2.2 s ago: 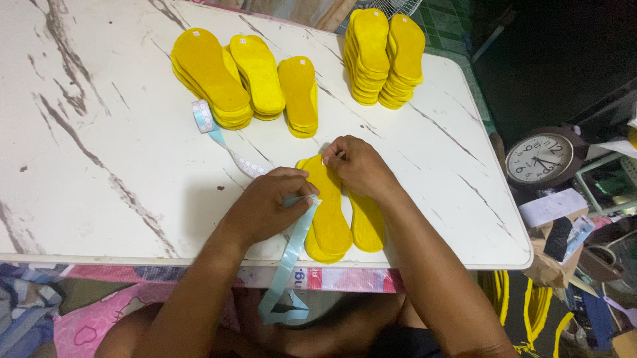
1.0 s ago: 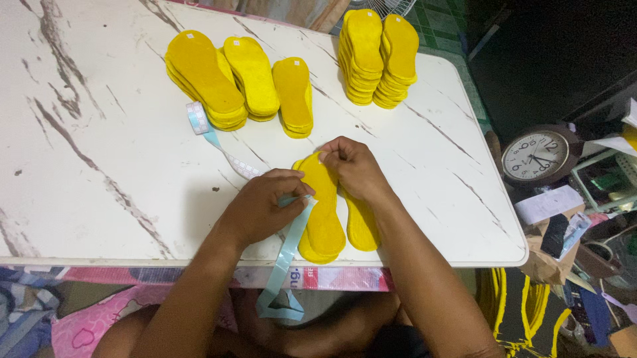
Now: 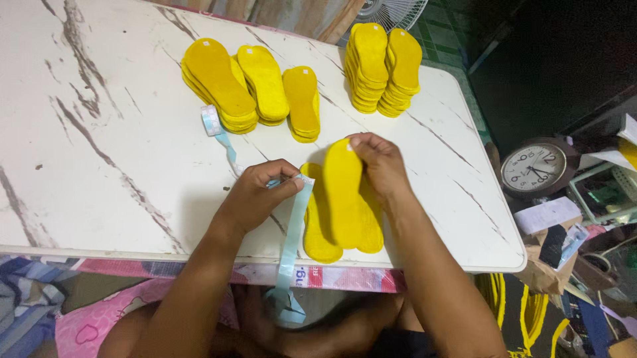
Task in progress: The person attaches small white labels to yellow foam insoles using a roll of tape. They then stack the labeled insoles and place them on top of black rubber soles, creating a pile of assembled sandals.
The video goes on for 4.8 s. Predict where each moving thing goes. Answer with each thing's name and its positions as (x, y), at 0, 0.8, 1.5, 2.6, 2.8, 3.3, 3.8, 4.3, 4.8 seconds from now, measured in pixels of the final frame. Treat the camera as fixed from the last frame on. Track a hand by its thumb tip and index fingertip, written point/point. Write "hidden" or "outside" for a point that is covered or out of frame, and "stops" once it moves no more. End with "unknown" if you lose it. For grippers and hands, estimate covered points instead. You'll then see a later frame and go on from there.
yellow foam insole: (343, 194) (382, 207) (362, 211) (363, 180) stops
left hand: (302, 183)/(302, 185) (299, 184)/(298, 186) (299, 183)/(299, 185) (300, 182)/(299, 184) (299, 183)/(299, 186) (298, 187)/(297, 187) (298, 201)/(299, 197) stops
right hand: (354, 140)/(348, 142) (393, 151)/(387, 154) (365, 168)/(362, 155) (340, 172)/(338, 161) (314, 185)/(316, 173) (324, 178)/(324, 176) (318, 170)/(319, 171) stops

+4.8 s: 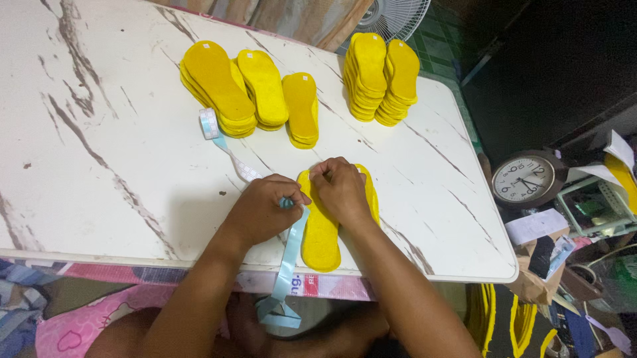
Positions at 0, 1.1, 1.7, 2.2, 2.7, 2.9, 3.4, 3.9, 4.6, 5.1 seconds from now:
yellow foam insole: (320, 224) (319, 221) (319, 222) (328, 208) (374, 209) (363, 212) (374, 224) (385, 194) stops
small bunch of yellow insoles: (371, 203) (371, 203) (371, 203) (371, 203) (371, 203) (371, 203) (368, 221) (385, 196) stops
left hand: (298, 210)/(299, 207) (298, 212)/(302, 207) (299, 211)/(302, 207) (297, 189)/(296, 188) (293, 191)/(294, 190) (295, 192)/(294, 192) (297, 194)/(297, 194) (302, 193)/(300, 196) (300, 206)/(299, 201) (300, 216)/(303, 211)
right hand: (316, 175)/(318, 175) (318, 171)/(314, 170) (313, 177)/(315, 171) (345, 155)/(340, 154) (374, 157)/(369, 157) (355, 167)/(353, 166) (347, 196)/(365, 159) (313, 196)/(313, 184) (335, 180)/(336, 180) (335, 185)/(334, 184)

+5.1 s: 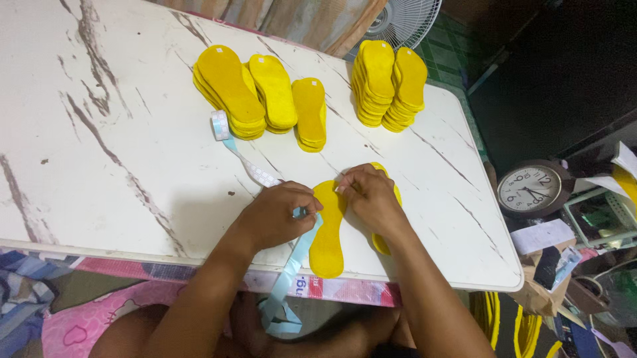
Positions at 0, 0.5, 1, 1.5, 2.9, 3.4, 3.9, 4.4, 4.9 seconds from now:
yellow foam insole: (327, 229) (327, 229) (327, 229) (328, 230) (340, 224) (390, 199) hidden hidden hidden
small bunch of yellow insoles: (394, 201) (394, 201) (394, 201) (394, 201) (394, 201) (394, 201) (394, 201) (348, 194) (345, 195)
left hand: (309, 218)/(312, 214) (310, 217)/(311, 214) (310, 217)/(312, 213) (311, 220)/(314, 213) (311, 209)/(315, 204) (308, 196)/(305, 195) stops
right hand: (344, 189)/(343, 188) (338, 187)/(339, 187) (336, 187)/(338, 177) (350, 190)/(340, 182) (361, 173)/(356, 172) (390, 146)/(387, 148) (352, 217)/(405, 181) (354, 224)/(372, 177) (346, 225)/(369, 181)

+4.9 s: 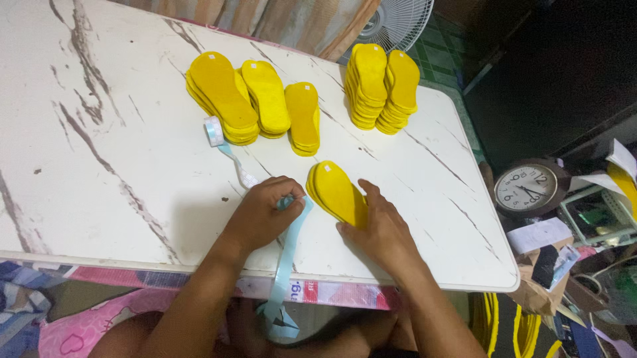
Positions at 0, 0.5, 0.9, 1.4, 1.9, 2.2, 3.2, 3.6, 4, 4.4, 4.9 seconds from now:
small bunch of yellow insoles: (340, 197) (339, 131) (313, 90) (298, 99) (307, 108) (306, 111) hidden hidden hidden hidden hidden
stack of yellow insoles: (304, 118) (304, 118) (304, 118) (304, 118) (304, 118) (304, 118) (308, 118) (335, 141) (397, 207) (405, 218) (443, 200)
stack of yellow insoles: (266, 98) (266, 98) (266, 98) (266, 98) (266, 98) (266, 98) (266, 98) (300, 123) (355, 188) (362, 201) (357, 199)
stack of yellow insoles: (222, 96) (222, 96) (222, 96) (222, 96) (222, 96) (222, 96) (233, 112) (259, 128) (324, 183) (343, 197) (344, 187)
left hand: (302, 203)/(299, 200) (289, 183)/(285, 183) (272, 173)/(270, 175) (274, 176)/(270, 176) (280, 180)/(278, 183) (275, 200)/(274, 184) (252, 94)/(203, 69) (286, 128)/(245, 92) (342, 194)/(304, 147) (348, 209)/(310, 164) (338, 204)/(305, 150)
right hand: (342, 227)/(364, 183) (333, 156)/(359, 127) (306, 115)/(330, 91) (296, 104)/(319, 92) (329, 132)/(348, 120) (331, 135)/(350, 126) (306, 121)/(325, 113) (330, 147)/(346, 135) (391, 211)/(399, 192) (388, 214)/(396, 202) (412, 205)/(431, 175)

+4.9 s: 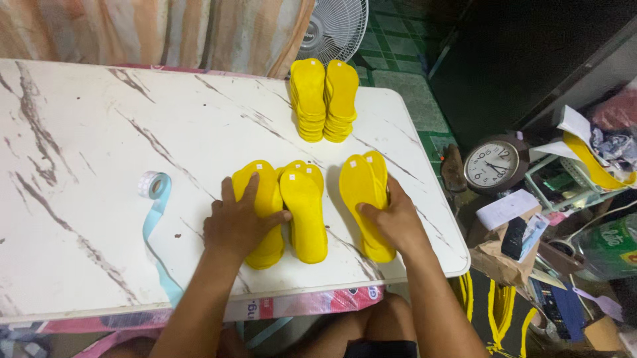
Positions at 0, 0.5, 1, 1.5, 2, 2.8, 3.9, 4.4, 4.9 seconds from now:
stack of yellow insoles: (367, 204) (402, 180) (365, 203) (340, 192) (321, 203) (305, 186) (308, 197) (334, 207) (344, 204)
stack of yellow insoles: (305, 211) (305, 211) (305, 211) (305, 211) (305, 211) (271, 171) (291, 198) (309, 209) (320, 204)
stack of yellow insoles: (259, 213) (236, 207) (236, 207) (236, 207) (236, 207) (236, 207) (260, 198) (281, 212) (296, 204)
left hand: (290, 219)/(254, 173) (267, 202)/(238, 167) (293, 191)/(283, 164) (339, 233)/(313, 178) (310, 206)/(297, 187) (302, 193)/(272, 170) (249, 206)/(274, 191) (280, 204)/(269, 197) (269, 196)/(280, 186)
right hand: (362, 207)/(379, 174) (386, 204)/(400, 171) (380, 223)/(379, 189) (364, 206)/(384, 150) (332, 192)/(320, 186) (321, 188)/(303, 184) (318, 189)/(310, 189) (335, 197)/(349, 198) (347, 197)/(350, 195)

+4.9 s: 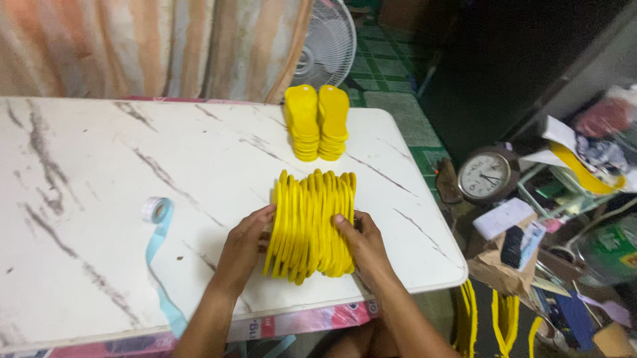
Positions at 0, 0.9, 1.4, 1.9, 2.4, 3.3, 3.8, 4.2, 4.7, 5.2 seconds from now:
roll of white labels on blue backing tape: (156, 210) (156, 210) (156, 210) (156, 210) (156, 210) (156, 210) (156, 210) (159, 226) (306, 257) (331, 275)
stack of yellow insoles: (336, 224) outside outside outside outside outside hidden hidden hidden hidden
left hand: (263, 219)/(274, 209) outside/(612, 350) outside outside outside (421, 333)/(415, 301) (223, 262)/(219, 246) (169, 233)/(151, 220) (305, 265)/(309, 248) (330, 284)/(327, 259)
right hand: (339, 217)/(342, 215) outside outside outside outside outside (347, 308)/(343, 293) (273, 299)/(281, 271) (311, 272)/(322, 238) (337, 282)/(335, 264)

